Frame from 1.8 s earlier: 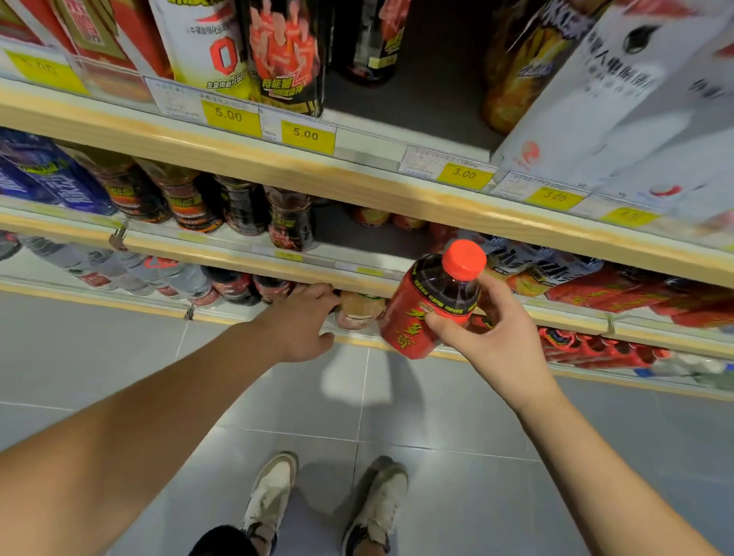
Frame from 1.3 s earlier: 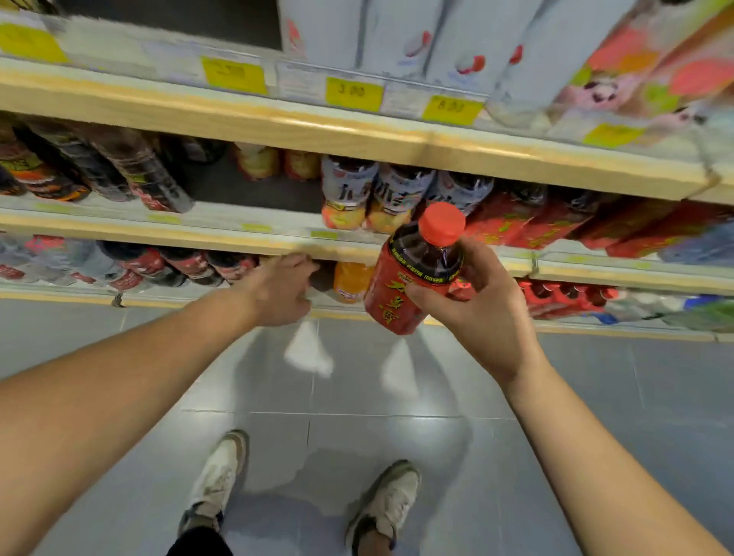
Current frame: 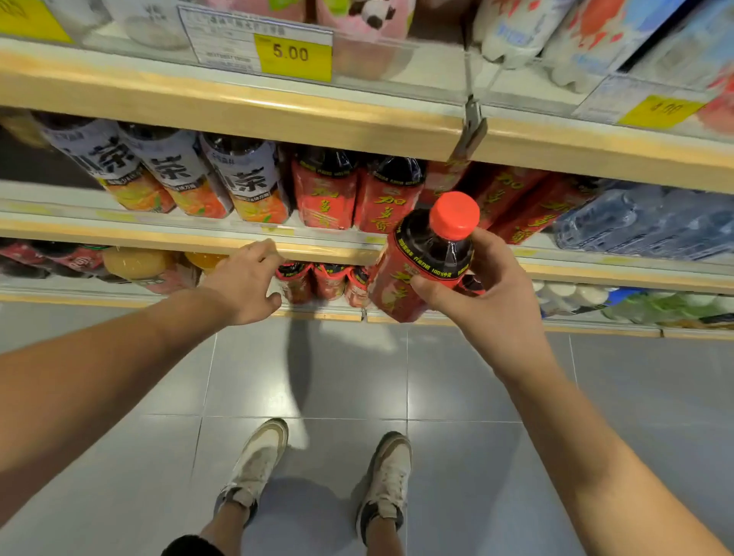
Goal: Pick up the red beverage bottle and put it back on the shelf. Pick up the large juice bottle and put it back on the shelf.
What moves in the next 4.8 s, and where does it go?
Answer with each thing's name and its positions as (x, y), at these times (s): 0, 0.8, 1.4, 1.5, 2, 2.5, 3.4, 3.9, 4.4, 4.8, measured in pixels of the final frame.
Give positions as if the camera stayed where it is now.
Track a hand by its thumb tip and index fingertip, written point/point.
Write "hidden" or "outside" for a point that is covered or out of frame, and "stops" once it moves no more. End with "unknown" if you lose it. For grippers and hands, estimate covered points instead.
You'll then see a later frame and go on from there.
red-labelled tea bottle with red cap: (420, 260) (488, 223) (461, 197) (457, 195) (451, 197) (450, 199) (448, 207) stops
left hand: (280, 297)/(282, 260) (366, 295)/(373, 270) (356, 295)/(362, 273) (356, 295)/(361, 273) (355, 299)/(358, 283) (358, 302)/(359, 283) (284, 326)/(264, 261) (23, 454)/outside outside outside
right hand: (417, 282)/(449, 226) (487, 253)/(509, 194) (459, 220)/(480, 209) (458, 212)/(476, 222) (461, 205)/(491, 227) (465, 203)/(489, 166) (364, 326)/(365, 260) (165, 398)/(181, 292) outside outside

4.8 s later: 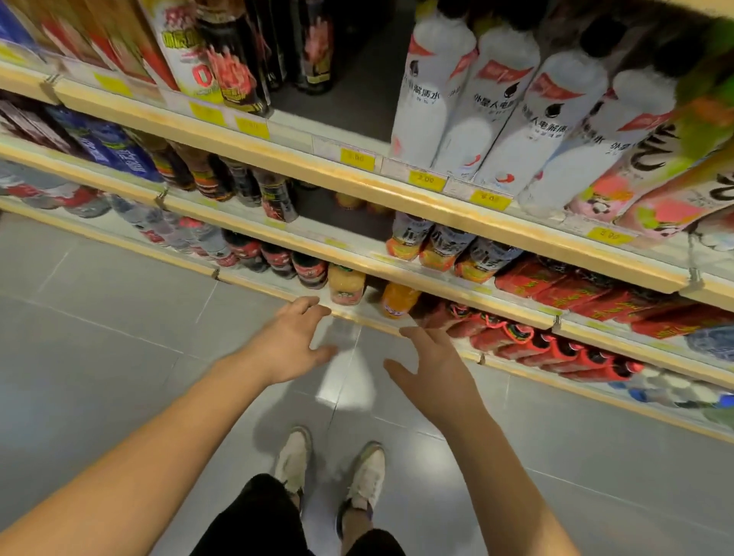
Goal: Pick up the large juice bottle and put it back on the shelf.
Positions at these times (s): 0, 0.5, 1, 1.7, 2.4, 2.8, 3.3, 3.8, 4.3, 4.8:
large peach juice bottle with green cap: (346, 283) (346, 283) (346, 283) (347, 276) (354, 282) (359, 285) (361, 289) (367, 308) (383, 342) (547, 410)
left hand: (336, 347)/(326, 305) (335, 344)/(329, 316) (335, 321)/(335, 300) (337, 308)/(335, 296) (332, 303)/(330, 289) (337, 305)/(337, 291) (339, 311)/(337, 294) (327, 321)/(325, 305) (316, 348)/(321, 346) (427, 346)/(433, 351)
right hand: (387, 361)/(401, 328) (369, 334)/(381, 315) (357, 306)/(367, 292) (338, 276)/(354, 280) (341, 285)/(356, 280) (347, 289)/(362, 282) (350, 298)/(365, 285) (370, 308)/(386, 299) (407, 319)/(423, 312) outside

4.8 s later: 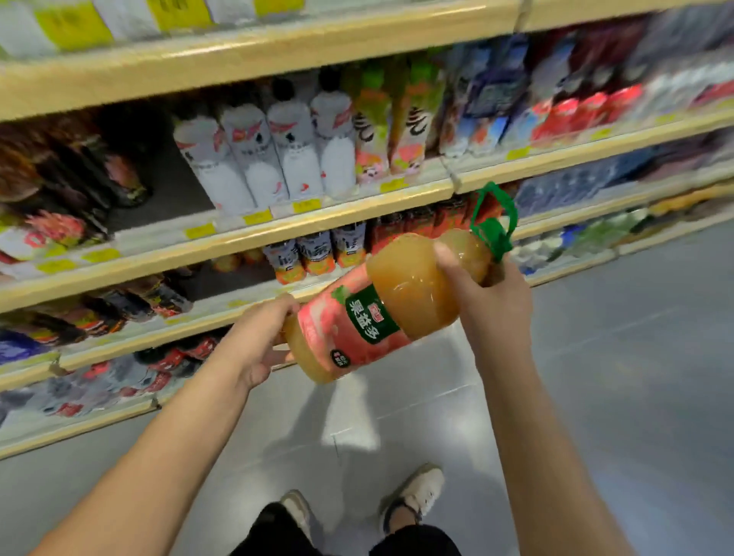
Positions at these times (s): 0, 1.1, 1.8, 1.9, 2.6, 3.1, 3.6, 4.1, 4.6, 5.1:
large peach juice bottle with green cap: (388, 302) outside outside outside outside outside outside outside outside outside
left hand: (301, 313)/(304, 313) outside outside outside outside outside outside outside outside outside
right hand: (439, 247)/(460, 237) outside outside outside outside outside outside outside outside outside

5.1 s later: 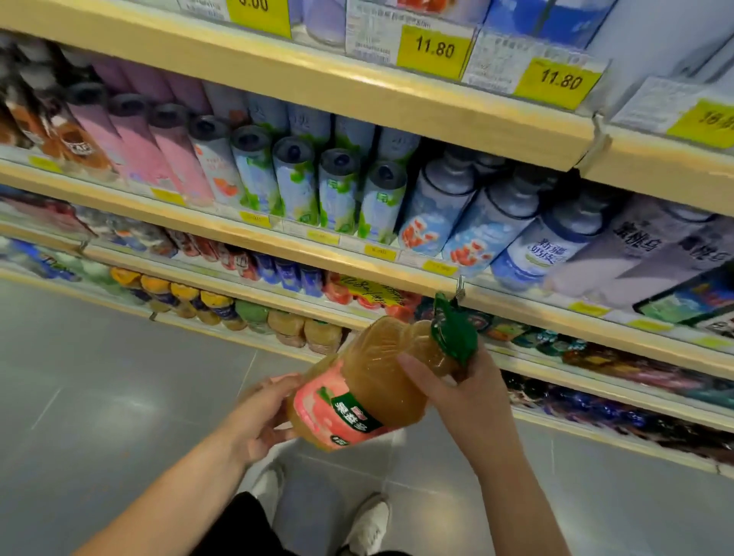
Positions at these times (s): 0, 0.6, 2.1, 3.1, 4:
large peach juice bottle with green cap: (373, 382) (352, 381) (350, 353) (349, 346) (184, 472)
left hand: (307, 383)/(311, 384) (324, 377)/(326, 383) (339, 355)/(350, 360) (344, 353)/(349, 353) (333, 369)/(333, 355)
right hand: (403, 362)/(430, 326) (362, 378)/(378, 358) (348, 347)/(359, 336) (349, 339)/(363, 321) (356, 374)/(360, 350)

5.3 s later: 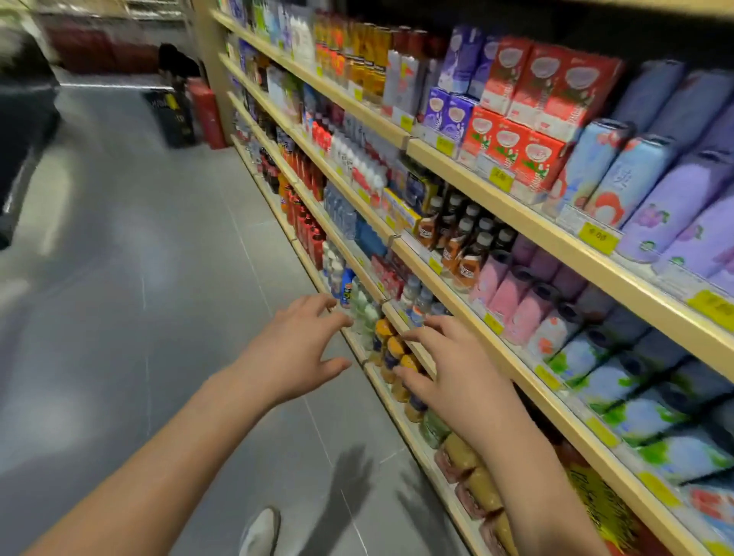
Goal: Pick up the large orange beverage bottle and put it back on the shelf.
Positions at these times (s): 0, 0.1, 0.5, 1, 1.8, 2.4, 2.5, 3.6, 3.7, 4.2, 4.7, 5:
left hand: (354, 359)/(355, 315) (319, 332)/(321, 292) (171, 240)/(175, 216) (158, 172)/(156, 156) (179, 120)/(176, 111) (152, 83)/(150, 76) (156, 83)/(154, 77) (174, 74)/(180, 73) (183, 78)/(190, 77) (217, 94)/(226, 95) (236, 115)/(245, 117) (245, 143)/(253, 146)
right hand: (394, 366)/(400, 332) (356, 342)/(361, 309) (224, 231)/(235, 211) (196, 167)/(201, 154) (207, 119)/(209, 112) (173, 85)/(176, 79) (175, 86)/(178, 81) (184, 81)/(193, 83) (193, 84)/(202, 86) (228, 99)/(238, 104) (242, 115)/(252, 119) (251, 143)/(261, 146)

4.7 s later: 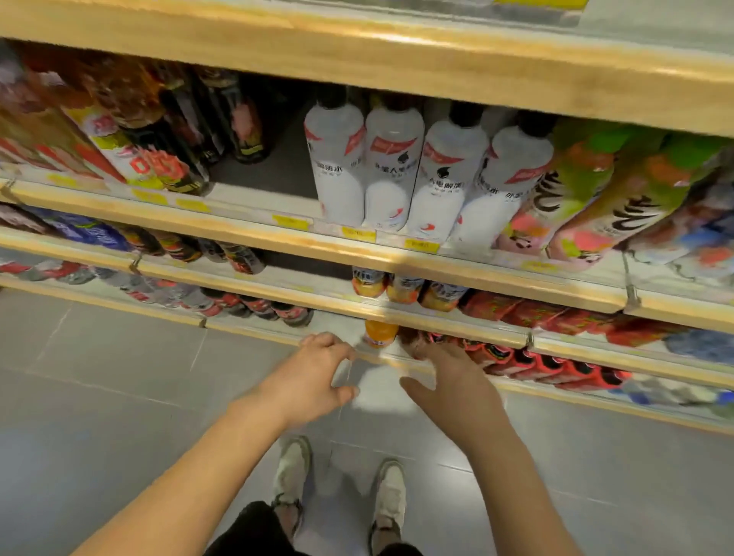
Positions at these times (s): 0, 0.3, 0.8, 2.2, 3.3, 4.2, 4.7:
large orange soda bottle with blue cap: (381, 332) (381, 332) (381, 332) (380, 332) (395, 361) (528, 407) outside
left hand: (358, 386)/(356, 350) (353, 379)/(351, 353) (363, 358)/(363, 344) (366, 330)/(372, 338) (365, 349)/(371, 362) (373, 337)/(377, 376) (640, 417)/(594, 425)
right hand: (403, 375)/(414, 344) (381, 366)/(392, 342) (383, 354)/(389, 342) (383, 324)/(388, 326) (420, 345)/(422, 338) outside unknown

